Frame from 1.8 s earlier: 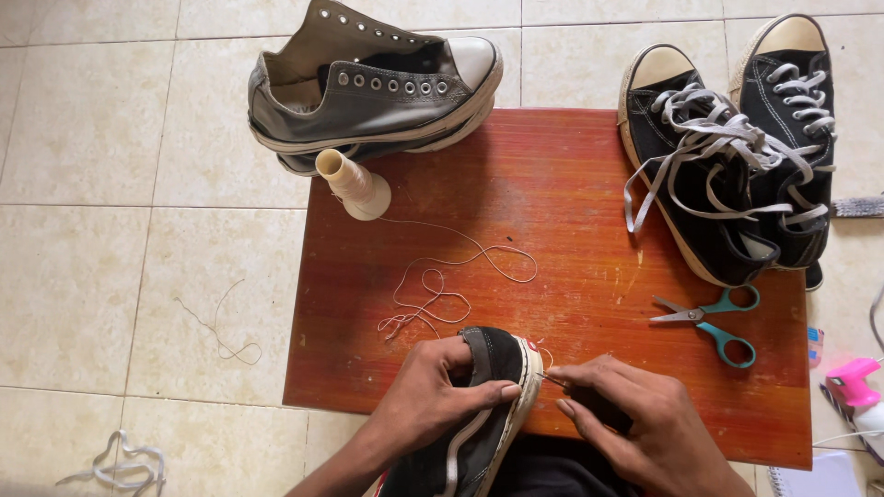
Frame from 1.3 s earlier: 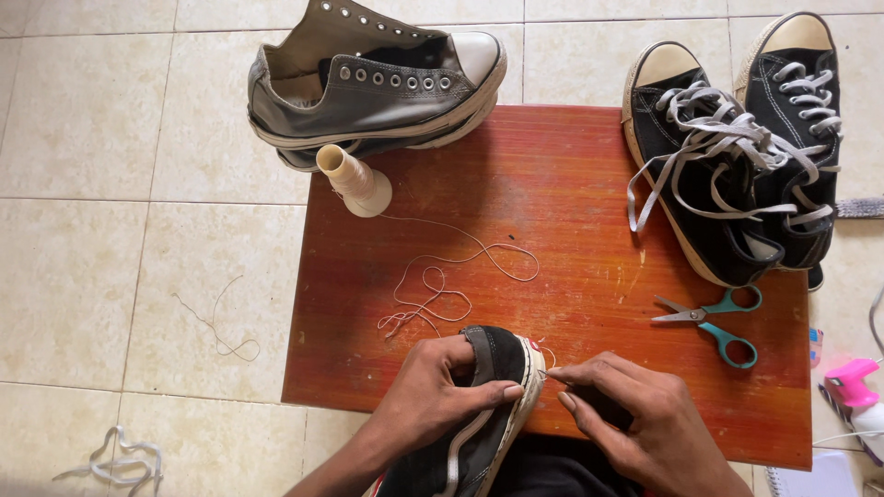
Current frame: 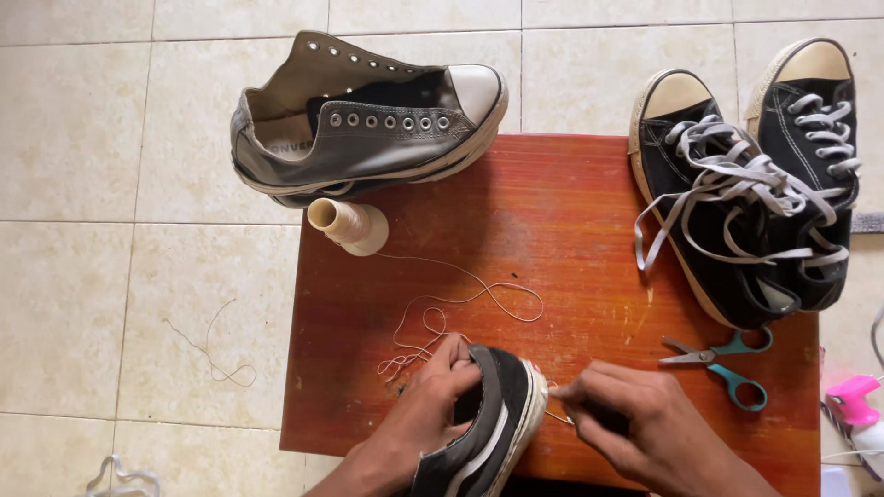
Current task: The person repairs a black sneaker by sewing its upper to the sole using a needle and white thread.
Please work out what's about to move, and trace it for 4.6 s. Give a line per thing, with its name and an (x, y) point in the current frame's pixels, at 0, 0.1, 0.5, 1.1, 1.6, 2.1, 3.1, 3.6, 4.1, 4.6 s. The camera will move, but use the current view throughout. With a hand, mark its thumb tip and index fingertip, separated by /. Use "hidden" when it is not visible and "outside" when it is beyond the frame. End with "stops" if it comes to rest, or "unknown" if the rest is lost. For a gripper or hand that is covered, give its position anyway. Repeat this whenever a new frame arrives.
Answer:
black sneaker with white side stripe: (486, 428) (491, 412) (490, 355) (497, 338) (503, 337) (500, 348) (511, 342) (498, 320) (494, 316) (490, 327)
black-handled sewing awl needle: (599, 413) (600, 384) (594, 333) (602, 322) (606, 330) (607, 334) (598, 334) (584, 339) (570, 339) (565, 335)
left hand: (500, 415)/(482, 404) (501, 397)/(488, 378) (486, 329)/(482, 328) (490, 315)/(457, 328) (509, 317)/(491, 317) (497, 318)/(498, 310) (533, 334)/(500, 331) (517, 317)/(504, 314) (520, 309)/(513, 304) (522, 318)/(508, 317)
right hand: (573, 413)/(574, 415) (571, 380)/(556, 371) (570, 332)/(554, 327) (574, 324)/(562, 320) (578, 331)/(573, 331) (581, 334)/(579, 335) (574, 334)/(569, 335) (557, 335)/(559, 336) (549, 336)/(563, 339) (541, 334)/(557, 335)

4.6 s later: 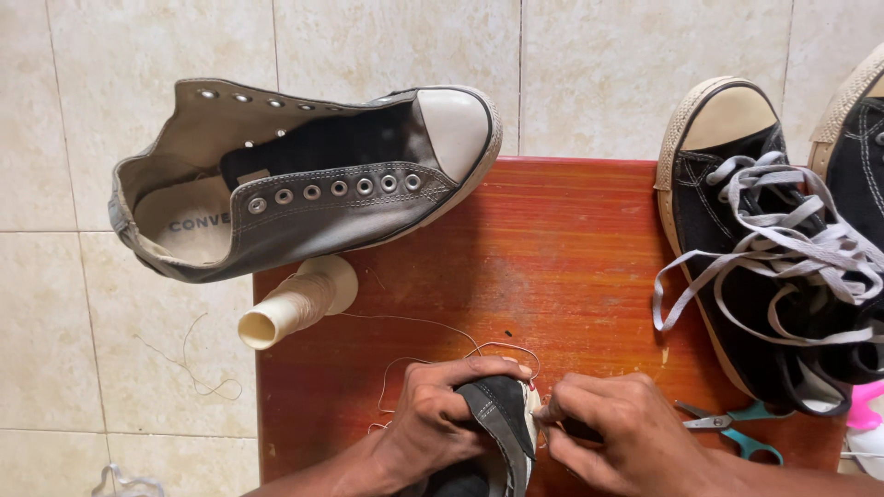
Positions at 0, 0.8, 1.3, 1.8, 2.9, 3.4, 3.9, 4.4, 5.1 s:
black sneaker with white side stripe: (492, 442) (480, 459) (469, 472) outside outside (499, 482) (482, 488) (480, 482) (471, 470)
black-handled sewing awl needle: (577, 428) (569, 421) (589, 424) (601, 441) (602, 464) (597, 463) (559, 430) (565, 430) (624, 446)
white sewing thread: (478, 348) (478, 348) (478, 348) (478, 348) (449, 356) (452, 346) (463, 346) (467, 345) (559, 404)
left hand: (531, 433)/(513, 424) (524, 431)/(516, 423) (494, 441)/(504, 414) (487, 481)/(486, 475) (502, 462)/(494, 465) (507, 450)/(493, 446) (482, 440)/(481, 424) (478, 441)/(485, 426) (480, 416)/(462, 418)
right hand: (550, 423)/(568, 428) (536, 422)/(553, 424) (559, 424)/(563, 422) (568, 439)/(573, 441) (568, 455)/(566, 456) (575, 455)/(567, 453) (555, 436)/(572, 428) (559, 440)/(589, 436) (566, 468)/(617, 447)

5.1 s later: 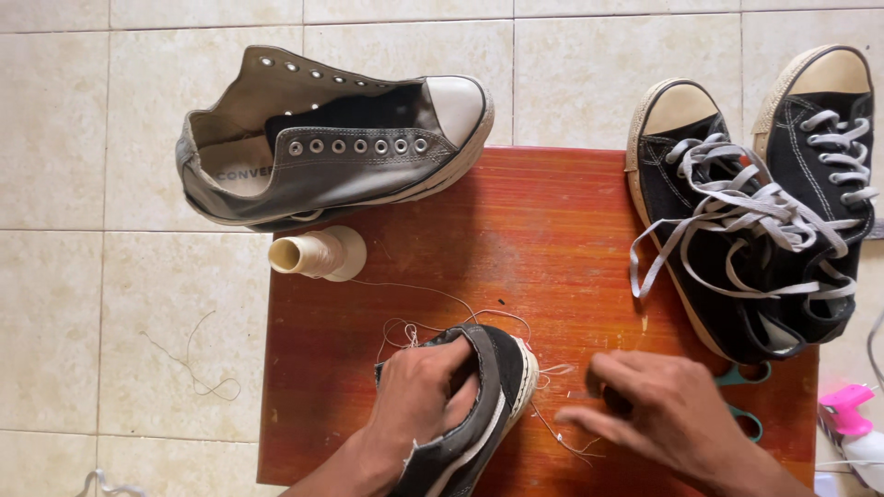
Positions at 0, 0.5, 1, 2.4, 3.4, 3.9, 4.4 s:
black sneaker with white side stripe: (470, 421) (466, 419) (462, 416) (452, 420) (451, 417) stops
black-handled sewing awl needle: (612, 396) (599, 383) (622, 383) (626, 370) (666, 388) (689, 325) (587, 352)
white sewing thread: (552, 371) (541, 369) (551, 366) (556, 361) (571, 364) (568, 315) (538, 344)
left hand: (478, 372)/(462, 374) (472, 373)/(459, 371) (468, 368)/(463, 359) (466, 357)/(461, 355) (462, 363)/(457, 355) stops
right hand: (559, 421)/(606, 399) (555, 373)/(540, 365) (614, 367)/(589, 372) (575, 361)/(598, 361) (647, 353)/(662, 381) (646, 290)/(647, 282) (545, 345)/(543, 337)

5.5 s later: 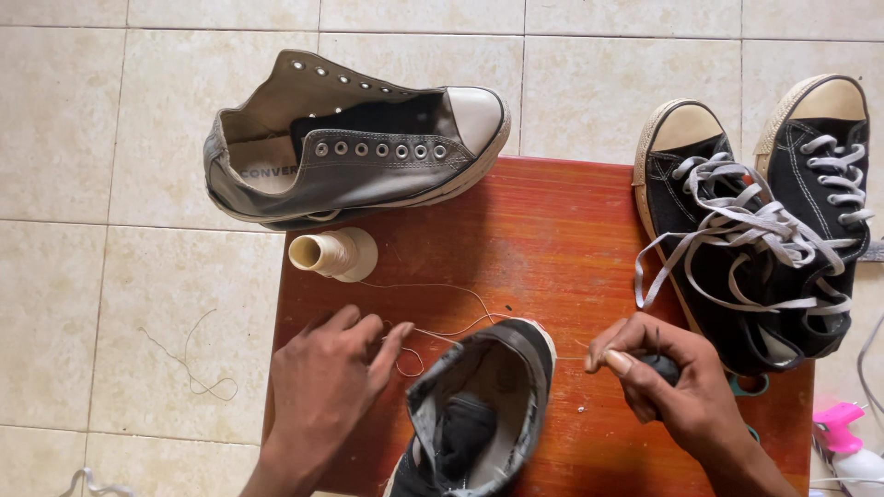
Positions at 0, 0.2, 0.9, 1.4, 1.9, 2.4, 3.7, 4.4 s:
black sneaker with white side stripe: (477, 414) (477, 414) (488, 415) (478, 408) (476, 410) (454, 434) (480, 426) (491, 424)
black-handled sewing awl needle: (655, 369) (649, 369) (657, 425) (652, 377) (653, 380) (593, 431) (603, 413) (607, 414)
white sewing thread: (445, 335) (459, 332) (571, 384) (564, 356) (564, 355) (552, 379) (439, 332) (439, 332)
left hand: (411, 331)/(369, 353) (425, 324)/(412, 305) (515, 371)/(505, 354) (497, 357)/(474, 365) (504, 360)/(480, 369) (490, 364)/(465, 379) (502, 399)/(478, 399) (502, 398)/(484, 390)
right hand: (614, 353)/(620, 372) (608, 356)/(607, 374) (612, 420)/(600, 428) (606, 363)/(603, 379) (607, 364)/(608, 377) (553, 429)/(535, 436) (565, 423)/(562, 401) (568, 417)/(570, 409)

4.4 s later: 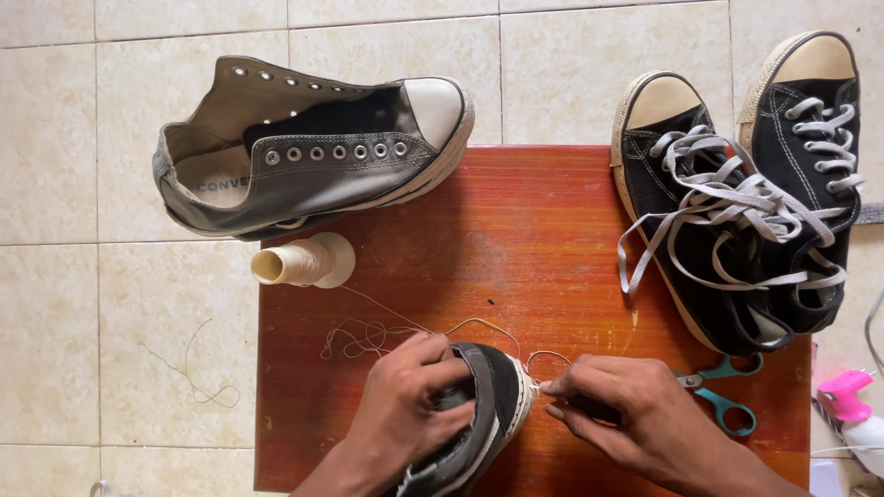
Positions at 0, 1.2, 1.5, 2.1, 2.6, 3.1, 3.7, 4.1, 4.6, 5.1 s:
black sneaker with white side stripe: (477, 421) (490, 415) (497, 407) (499, 406) (497, 401) (494, 403) (475, 467) outside (470, 472) (455, 463)
black-handled sewing awl needle: (591, 406) (578, 407) (562, 408) (569, 408) (566, 403) (558, 402) (576, 406) (580, 408) (584, 426) (577, 433)
white sewing thread: (414, 331) (414, 331) (414, 331) (414, 331) (414, 331) (414, 331) (404, 339) (393, 375) (422, 355) (423, 355)
left hand: (485, 395)/(466, 388) (510, 417)/(494, 407) (506, 403)/(514, 396) (523, 397)/(525, 390) (524, 394)/(518, 393) (517, 403)/(518, 389) (460, 454)/(451, 456) outside (490, 434)/(479, 444) (498, 433)/(483, 442)
right hand: (552, 411)/(554, 403) (560, 406)/(576, 407) (556, 404)/(575, 407) (538, 403)/(572, 403) (535, 401)/(557, 400) (527, 403)/(538, 397) (541, 413)/(552, 409) (546, 412)/(548, 409) (545, 424)/(552, 427) (549, 431)/(546, 428)

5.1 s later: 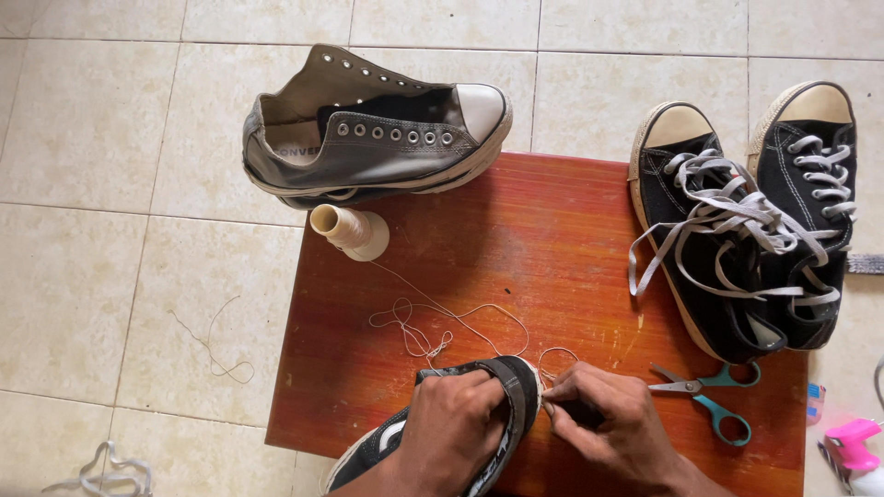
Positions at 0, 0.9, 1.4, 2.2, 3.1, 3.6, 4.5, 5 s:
black sneaker with white side stripe: (463, 428) (415, 349) (422, 353) (424, 350) (417, 346) (419, 342) stops
black-handled sewing awl needle: (580, 410) (563, 354) (564, 355) (604, 382) (612, 377) (621, 376) (607, 372) (589, 381)
white sewing thread: (442, 331) (544, 352) (549, 354) (558, 359) (554, 354) (559, 357) (555, 354) (552, 338)
left hand: (506, 406)/(490, 411) (494, 340)/(490, 343) (492, 334)/(493, 337) (484, 330)/(488, 337) (478, 315)/(479, 322) (478, 319)/(477, 314) (487, 312)/(476, 313) (482, 293)/(496, 300)
right hand: (554, 406)/(551, 403) (541, 353)/(546, 344) (542, 346)/(569, 355) (553, 382)/(581, 360) (572, 375)/(578, 390) (593, 361)/(584, 375) (581, 376)/(567, 355) (551, 384)/(545, 349)

